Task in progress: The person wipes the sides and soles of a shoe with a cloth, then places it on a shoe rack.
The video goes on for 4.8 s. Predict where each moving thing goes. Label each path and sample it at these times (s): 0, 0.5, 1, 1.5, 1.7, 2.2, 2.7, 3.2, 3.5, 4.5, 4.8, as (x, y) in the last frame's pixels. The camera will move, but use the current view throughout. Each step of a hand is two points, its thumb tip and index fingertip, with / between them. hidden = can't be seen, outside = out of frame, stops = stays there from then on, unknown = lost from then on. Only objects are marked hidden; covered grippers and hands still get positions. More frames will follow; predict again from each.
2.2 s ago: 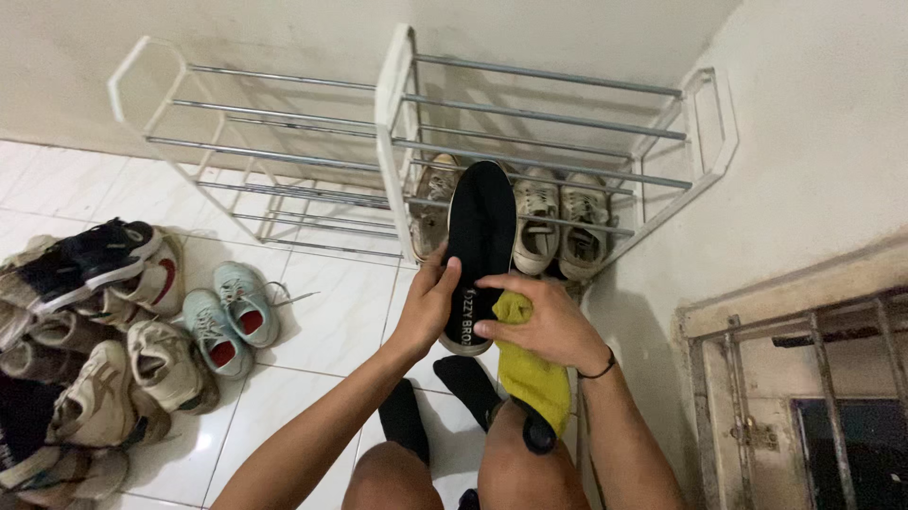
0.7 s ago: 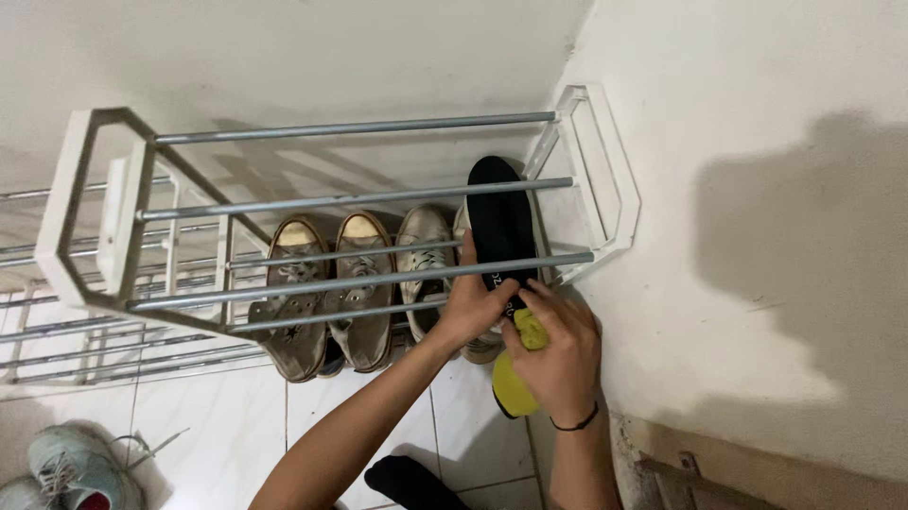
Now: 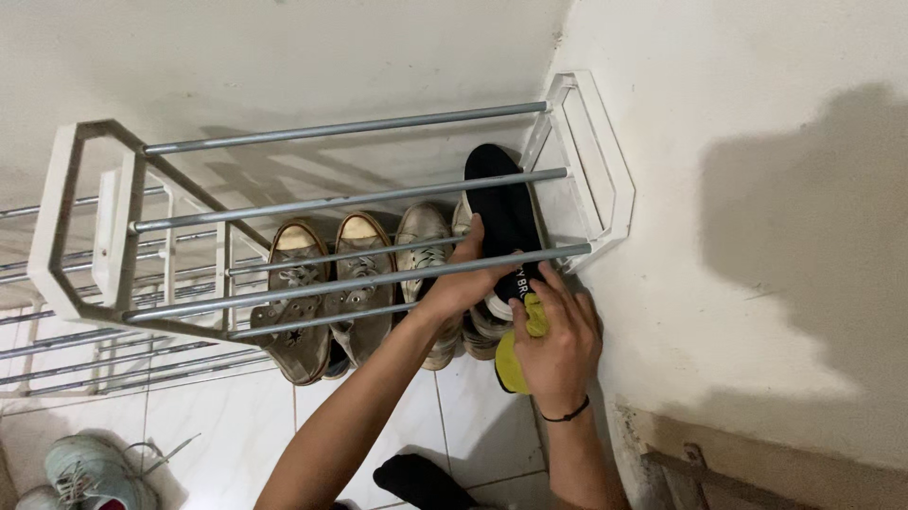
yellow cloth: (519, 347) (513, 379) (454, 412) (427, 404) (414, 394) (385, 412) (375, 459) outside outside outside outside
left hand: (519, 256)/(472, 217) (423, 367)/(414, 320) (428, 388)/(431, 366) (430, 448)/(431, 375) (406, 413)/(412, 376) (391, 429)/(378, 391) (348, 458)/(266, 420) outside/(247, 502) outside outside outside
right hand: (517, 304)/(535, 282) (503, 332)/(529, 305) (432, 375)/(448, 340) (405, 366)/(423, 337) (401, 385)/(413, 339) (370, 396)/(370, 339) (315, 433)/(330, 377) outside/(282, 455) outside outside outside

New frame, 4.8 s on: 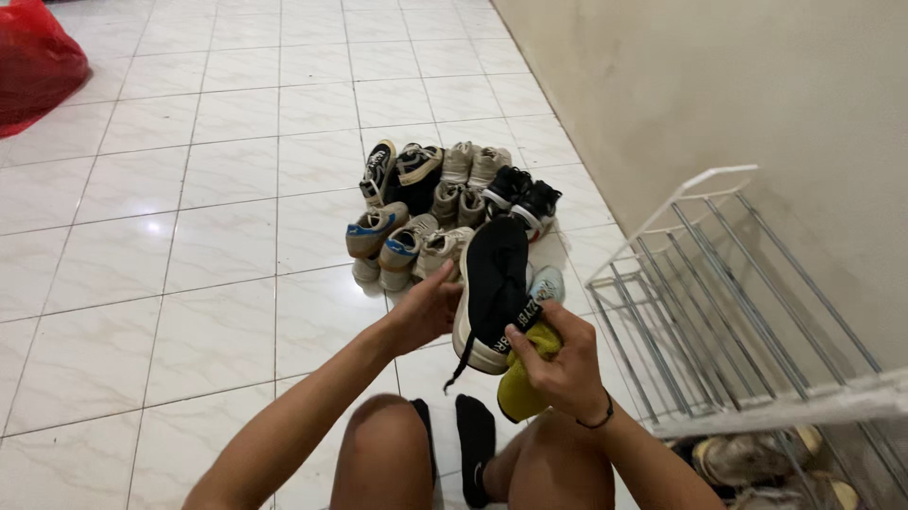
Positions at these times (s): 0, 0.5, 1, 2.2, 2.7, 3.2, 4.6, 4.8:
black sneaker with white sole: (492, 293) (438, 291) (379, 328) (295, 349) (297, 376) stops
yellow cloth: (526, 374) (541, 400) (446, 311) (404, 345) (415, 302) (409, 306) (413, 288) (404, 305)
left hand: (452, 260)/(492, 290) (439, 268)/(475, 283) (411, 308)/(422, 272) (365, 319)/(359, 286) (380, 336)/(374, 295) (382, 344)/(380, 302) (388, 354)/(384, 303) (390, 353)/(384, 303)
right hand: (510, 332)/(523, 330) (502, 373)/(504, 354) (436, 294)/(464, 250) (400, 333)/(404, 297) (398, 276)/(397, 246) (391, 289)/(377, 283) (402, 284)/(398, 262) (406, 301)/(395, 281)

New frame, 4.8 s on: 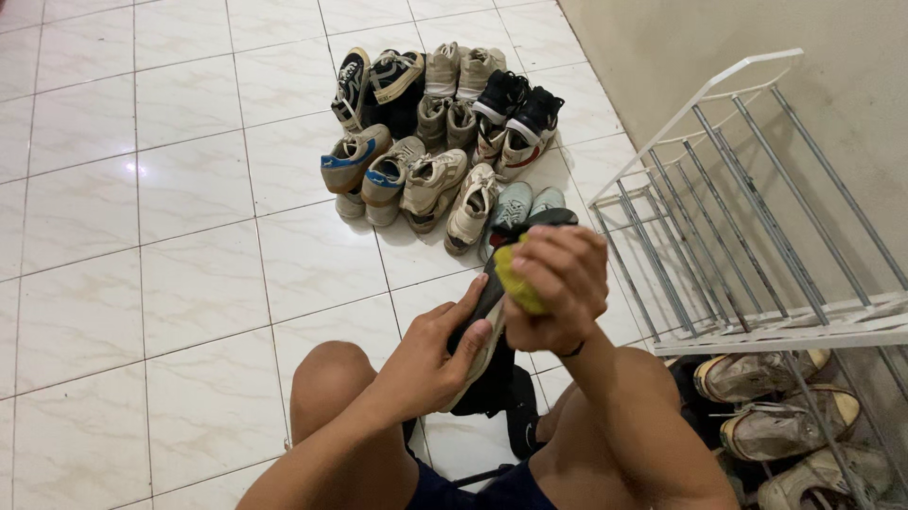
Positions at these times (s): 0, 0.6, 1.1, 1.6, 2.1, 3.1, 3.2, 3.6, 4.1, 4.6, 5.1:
black sneaker with white sole: (491, 320) (487, 309) (485, 325) (483, 329) (490, 318) (502, 320) (507, 322) (504, 341) (471, 353) (476, 319) (475, 319)
yellow cloth: (518, 280) (527, 261) (503, 278) (502, 294) (525, 264) (557, 243) (561, 247) (553, 270) (472, 302) (503, 269) (506, 259)
left hand: (487, 324)/(486, 275) (480, 320)/(475, 271) (483, 321)/(480, 274) (484, 325)/(483, 276) (485, 328)/(485, 276) (488, 328)/(487, 277) (496, 331)/(494, 273) (521, 367)/(496, 280) (488, 328)/(479, 298) (470, 316)/(468, 275) (462, 314)/(462, 278)
right hand: (519, 277)/(517, 254) (512, 251)/(516, 227) (495, 278)/(501, 256) (510, 292)/(510, 270) (507, 261)/(517, 250) (555, 242)/(561, 209) (559, 246)/(564, 209) (553, 257)/(556, 245) (472, 310)/(474, 282) (499, 268)/(509, 243) (498, 261)/(508, 237)

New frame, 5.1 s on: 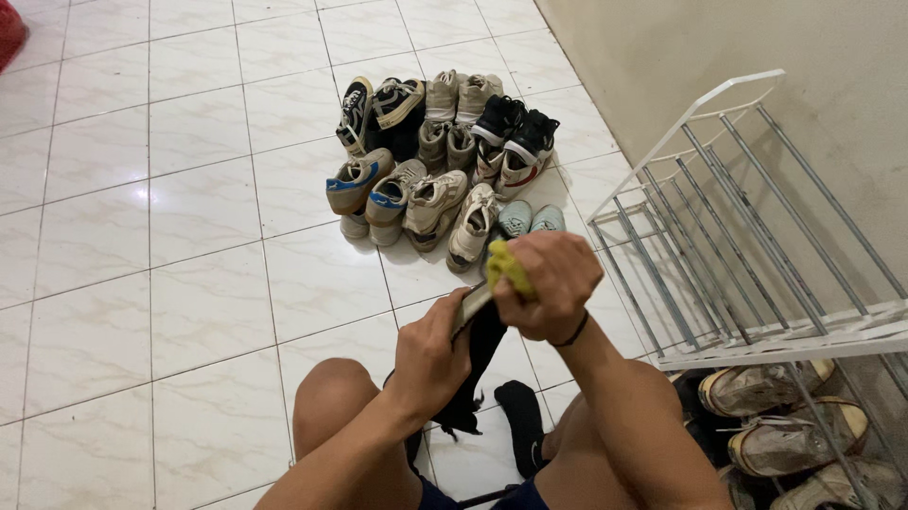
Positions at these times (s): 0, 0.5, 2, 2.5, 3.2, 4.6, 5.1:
black sneaker with white sole: (478, 329) (471, 367) (464, 381) (477, 322) (485, 325) (477, 346) (468, 372)
yellow cloth: (506, 269) (474, 302) (470, 309) (515, 272) (517, 273) (494, 291) (490, 295)
left hand: (466, 324)/(465, 289) (471, 320)/(468, 293) (474, 327)/(467, 300) (461, 324)/(459, 292) (472, 323)/(474, 289) (475, 326)/(475, 290) (481, 321)/(484, 282)
right hand: (500, 271)/(508, 247) (464, 312)/(473, 282) (464, 312)/(465, 286) (515, 263)/(518, 247) (502, 282)/(514, 253) (488, 291)/(502, 264) (485, 298)/(500, 270)

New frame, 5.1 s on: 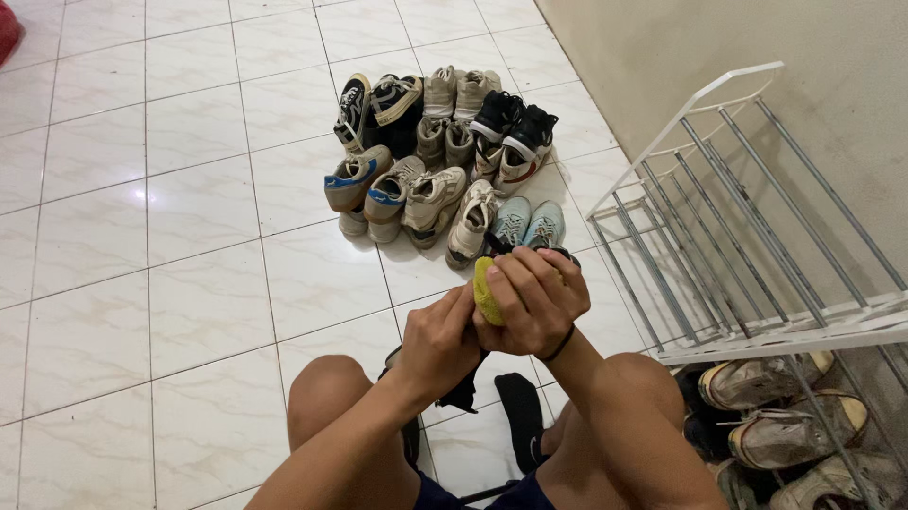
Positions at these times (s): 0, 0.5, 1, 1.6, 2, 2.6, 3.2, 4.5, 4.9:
black sneaker with white sole: (465, 368) (492, 308) (491, 327) (506, 307) (506, 314) (484, 370) (488, 319) (472, 319) (464, 307)
yellow cloth: (487, 290) (546, 257) (521, 282) (577, 271) (561, 282) (492, 307) (542, 299) (521, 310) (503, 314)
left hand: (478, 317)/(480, 278) (477, 304)/(479, 270) (488, 311)/(489, 276) (484, 311)/(487, 275) (499, 310)/(491, 276) (495, 321)/(486, 294) (458, 307)/(470, 279) (452, 304)/(452, 280) (469, 302)/(467, 281)
right hand: (482, 294)/(496, 265) (542, 258)/(556, 233) (510, 285)/(529, 255) (576, 270)/(590, 236) (565, 256)/(582, 242) (471, 325)/(497, 285) (551, 282)/(555, 257) (497, 310)/(524, 258) (479, 306)/(500, 280)

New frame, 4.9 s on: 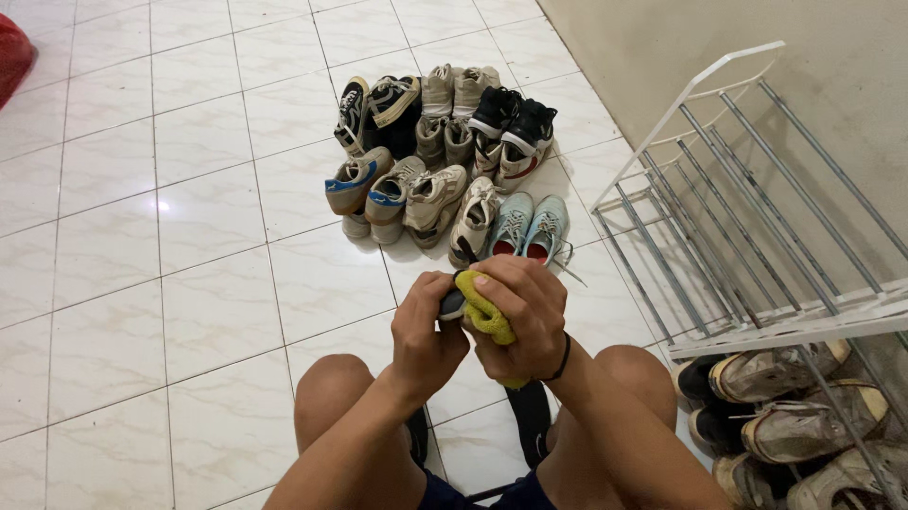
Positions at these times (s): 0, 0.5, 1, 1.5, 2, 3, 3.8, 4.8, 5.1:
black sneaker with white sole: (453, 306) (449, 315) (449, 305) (439, 318) (442, 306) (423, 306) (420, 308) (434, 310) (438, 320)
yellow cloth: (485, 312) (486, 318) (496, 313) (479, 322) (491, 320) (475, 326) (471, 323) (473, 328) (469, 334)
left hand: (459, 301)/(454, 280) (457, 309)/(451, 291) (428, 298)/(427, 280) (448, 306)/(442, 292) (418, 300)/(417, 283) (402, 300)/(401, 286) (399, 299)/(396, 291) (417, 308)/(414, 293) (433, 317)/(434, 297)
right hand: (463, 304)/(479, 278) (471, 309)/(479, 284) (491, 295)/(488, 264) (465, 309)/(465, 278) (482, 295)/(483, 257) (457, 296)/(465, 260) (459, 297)/(463, 264) (472, 299)/(474, 267) (471, 319)/(477, 282)

